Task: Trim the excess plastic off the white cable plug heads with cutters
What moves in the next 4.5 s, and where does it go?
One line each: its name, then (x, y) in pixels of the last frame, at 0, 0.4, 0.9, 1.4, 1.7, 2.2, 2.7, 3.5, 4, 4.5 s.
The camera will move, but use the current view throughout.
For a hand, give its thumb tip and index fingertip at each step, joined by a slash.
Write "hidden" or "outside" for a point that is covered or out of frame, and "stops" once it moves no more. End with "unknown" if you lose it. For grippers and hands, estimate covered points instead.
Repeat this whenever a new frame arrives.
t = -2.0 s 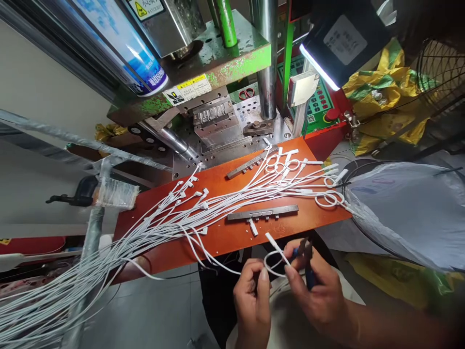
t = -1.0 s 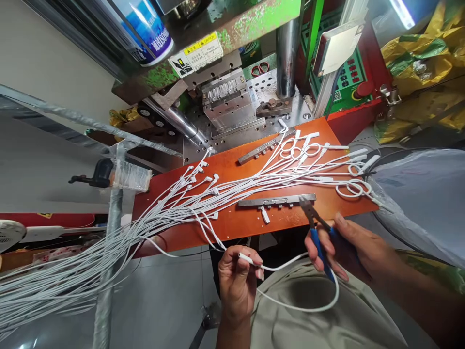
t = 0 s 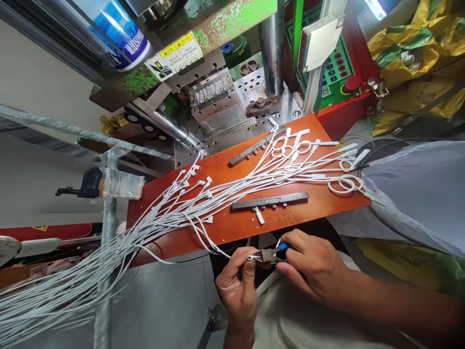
white cable with plug head: (253, 258) (254, 255) (257, 254) (258, 254) (257, 254) (258, 254) (256, 249) (256, 251) stops
left hand: (251, 260)/(256, 257) (252, 262)/(256, 254) (254, 260)/(260, 255) (255, 261)/(260, 255) (254, 259)/(260, 255) (256, 260)/(261, 256) (254, 251)/(259, 249) stops
right hand: (282, 262)/(289, 268) (279, 260)/(289, 267) (279, 259)/(290, 265) (280, 261)/(290, 264) (280, 258)/(290, 262) (281, 260)/(290, 264) (285, 254)/(293, 259) (281, 255)/(293, 261) (283, 257)/(295, 263) (286, 255)/(300, 261)

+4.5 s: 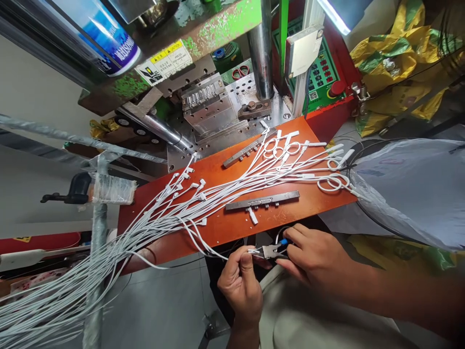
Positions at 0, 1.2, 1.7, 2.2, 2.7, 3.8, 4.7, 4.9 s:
blue-handled cutters: (278, 250) (278, 247) (278, 249) (279, 256) (278, 251) (274, 248) (282, 249) (298, 255)
white cable with plug head: (254, 251) (256, 250) (256, 249) (256, 250) (256, 249) (255, 244) (259, 248) (274, 250)
left hand: (246, 253)/(254, 252) (250, 253)/(255, 246) (253, 251)/(259, 245) (252, 250)/(263, 246) (256, 249)/(261, 244) (248, 241)/(258, 239) (261, 259)/(256, 246) (277, 262)/(271, 249)
right hand: (279, 253)/(292, 259) (280, 253)/(295, 258) (280, 253)/(293, 259) (279, 259)/(300, 271) (279, 257)/(288, 264) (275, 253)/(288, 263) (282, 256)/(294, 265) (298, 262)/(310, 274)

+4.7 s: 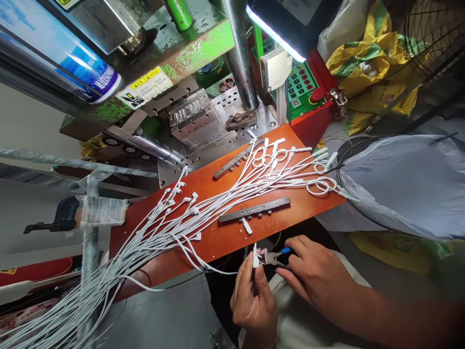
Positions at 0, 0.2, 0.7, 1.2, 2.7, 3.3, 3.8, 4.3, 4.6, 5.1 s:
blue-handled cutters: (279, 257) (295, 262) (298, 263) (295, 262) (292, 259) (291, 260) (287, 258) (289, 262) (293, 263) (288, 262)
white cable with plug head: (256, 259) (271, 259) (274, 270) (272, 265) (273, 276) (270, 275) (269, 279) (270, 284) (270, 285) (268, 280)
left hand: (259, 270)/(253, 257) (275, 271)/(267, 259) (262, 259)/(276, 276) (262, 258)/(275, 270) (263, 261)/(276, 283) (261, 264)/(274, 281) (260, 265)/(272, 292) (262, 266)/(273, 302) (265, 262)/(269, 298) (268, 254)/(273, 288)
right hand: (280, 265)/(292, 273) (296, 269)/(309, 280) (298, 271)/(316, 279) (297, 266)/(312, 273) (294, 269)/(314, 264) (291, 270)/(310, 267) (288, 268)/(305, 264) (290, 272)/(311, 267) (294, 273)/(315, 267) (290, 276)/(304, 269)

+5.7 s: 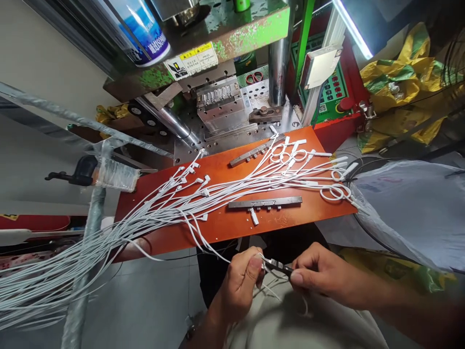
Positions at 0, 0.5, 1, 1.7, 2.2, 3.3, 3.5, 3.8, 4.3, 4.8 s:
blue-handled cutters: (286, 270) (277, 251) (279, 258) (286, 251) (277, 250) (281, 247) (279, 244) (278, 244) (283, 246) (283, 244)
white cable with plug head: (260, 260) (253, 249) (248, 248) (251, 252) (253, 249) (256, 243) (257, 242) (258, 241) (260, 238) (261, 242)
left hand: (258, 255)/(259, 279) (244, 243)/(253, 263) (254, 245)/(251, 268) (247, 241)/(262, 255) (242, 245)/(259, 256) (249, 239)/(262, 253) (248, 238)/(262, 251) (250, 239)/(262, 250) (255, 232)/(262, 251) (255, 229)/(259, 253)
right hand: (288, 277)/(308, 302) (281, 257)/(291, 266) (276, 266)/(292, 280) (288, 262)/(300, 272) (277, 258)/(290, 267) (284, 255)/(292, 263) (280, 253)/(291, 261) (279, 251)/(291, 260) (284, 254)/(299, 268) (285, 251)/(298, 259)

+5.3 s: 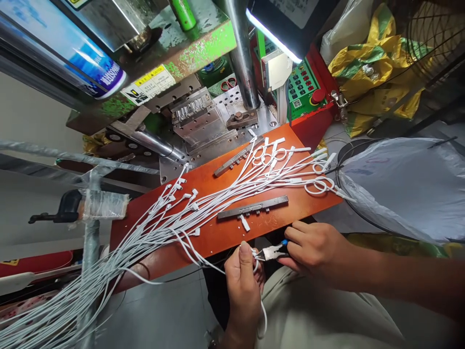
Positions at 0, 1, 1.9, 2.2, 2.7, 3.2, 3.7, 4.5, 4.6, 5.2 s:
blue-handled cutters: (279, 250) (274, 254) (287, 269) (278, 259) (272, 248) (279, 268) (272, 249) (274, 252) stops
white cable with plug head: (256, 255) (248, 250) (254, 253) (250, 249) (250, 250) (248, 250) (249, 248) (251, 248) stops
right hand: (278, 253)/(297, 258) (272, 261)/(291, 274) (278, 257)/(309, 280) (274, 261)/(298, 283) (272, 257)/(285, 264) (269, 258)/(295, 290) (271, 256)/(285, 265) (271, 259)/(291, 277) (274, 257)/(289, 267) (275, 259)/(291, 269)

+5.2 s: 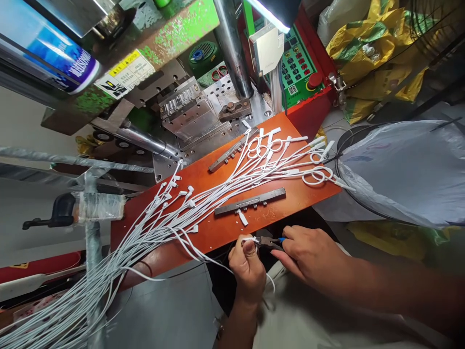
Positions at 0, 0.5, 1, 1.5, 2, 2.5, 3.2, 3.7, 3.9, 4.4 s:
blue-handled cutters: (275, 242) (281, 261) (276, 244) (284, 256) (276, 237) (279, 229) (292, 227) (270, 224) (266, 239) (264, 239)
white cable with plug head: (251, 240) (256, 243) (253, 241) (255, 243) (252, 230) (247, 238) (253, 243) (249, 240) (241, 242) (236, 245)
left hand: (247, 240)/(256, 254) (246, 235)/(254, 256) (246, 240)/(255, 257) (248, 231)/(255, 257) (258, 240)/(259, 250) (247, 249)/(252, 261) (247, 251)/(259, 252) (246, 248)/(255, 251) (239, 246)/(245, 255) (236, 250)/(245, 261)
right hand: (275, 251)/(291, 261) (278, 249)/(310, 272) (275, 253)/(289, 262) (277, 256)/(310, 275) (275, 245)/(293, 259) (277, 238)/(297, 240) (276, 244)/(288, 246) (263, 229)/(275, 245) (268, 249)/(282, 253) (262, 248)/(283, 250)

